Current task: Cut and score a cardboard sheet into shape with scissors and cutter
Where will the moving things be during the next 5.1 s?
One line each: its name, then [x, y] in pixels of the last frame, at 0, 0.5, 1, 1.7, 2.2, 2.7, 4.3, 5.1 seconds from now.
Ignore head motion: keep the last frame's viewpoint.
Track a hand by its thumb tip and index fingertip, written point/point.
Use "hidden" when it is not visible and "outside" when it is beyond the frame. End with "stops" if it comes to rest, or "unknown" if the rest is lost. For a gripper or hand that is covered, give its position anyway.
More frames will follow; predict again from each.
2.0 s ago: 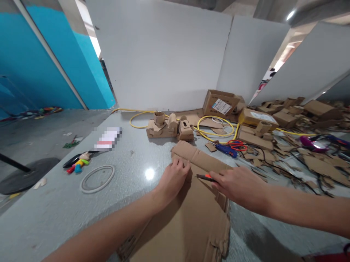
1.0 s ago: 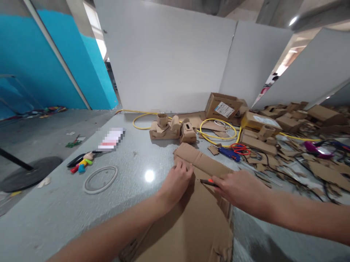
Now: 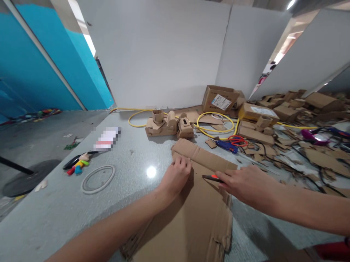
orange and black utility knife: [214, 178] [215, 180] [225, 183] [222, 181] [222, 182] [221, 180] [220, 181] [219, 182]
right hand: [225, 181]/[218, 178] [226, 183]/[219, 183] [233, 187]/[229, 184] [229, 184]/[223, 179] [229, 185]/[224, 180] [229, 184]/[223, 178] [226, 184]/[223, 182] [229, 186]/[222, 183]

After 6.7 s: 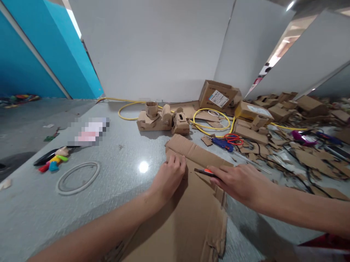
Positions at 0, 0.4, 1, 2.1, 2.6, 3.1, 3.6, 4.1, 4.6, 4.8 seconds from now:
large flat cardboard sheet: [179, 209] [178, 209] [177, 211] [177, 212] [175, 213] [173, 215] stops
orange and black utility knife: [208, 172] [206, 175] [203, 175] [223, 189] [231, 189] [226, 191] [223, 192] [218, 191] stops
left hand: [175, 168]/[183, 157] [175, 168]/[183, 158] [193, 183]/[183, 160] [196, 186]/[182, 159] [194, 200]/[185, 159] [192, 200]/[183, 158] [194, 201]/[183, 158] stops
right hand: [214, 178]/[210, 173] [211, 180]/[210, 176] [211, 180]/[208, 177] [237, 193]/[228, 190] [239, 194]/[228, 184] [234, 195]/[224, 187] [229, 196]/[226, 192] [230, 197]/[224, 193] [228, 196]/[224, 192] [231, 199]/[222, 192]

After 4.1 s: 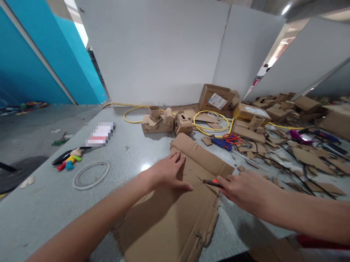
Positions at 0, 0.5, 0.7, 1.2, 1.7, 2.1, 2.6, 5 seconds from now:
large flat cardboard sheet: [175, 204] [175, 204] [174, 204] [175, 204] [176, 204] [175, 205] hidden [175, 192]
orange and black utility knife: [215, 183] [215, 183] [216, 184] [215, 184] [216, 186] [219, 186] [217, 185] [222, 188]

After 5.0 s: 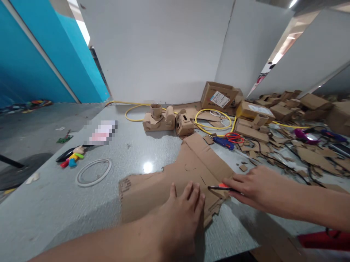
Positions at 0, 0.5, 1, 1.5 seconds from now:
large flat cardboard sheet: [176, 191] [175, 181] stops
orange and black utility knife: [223, 188] [216, 186] [217, 189] [214, 182]
left hand: [195, 239]/[205, 196] [192, 214]/[191, 196] [187, 206]/[188, 172] [186, 206]/[189, 170]
right hand: [230, 190]/[228, 187] [222, 189]/[227, 191] [224, 191]/[222, 189] [218, 183]/[223, 186]

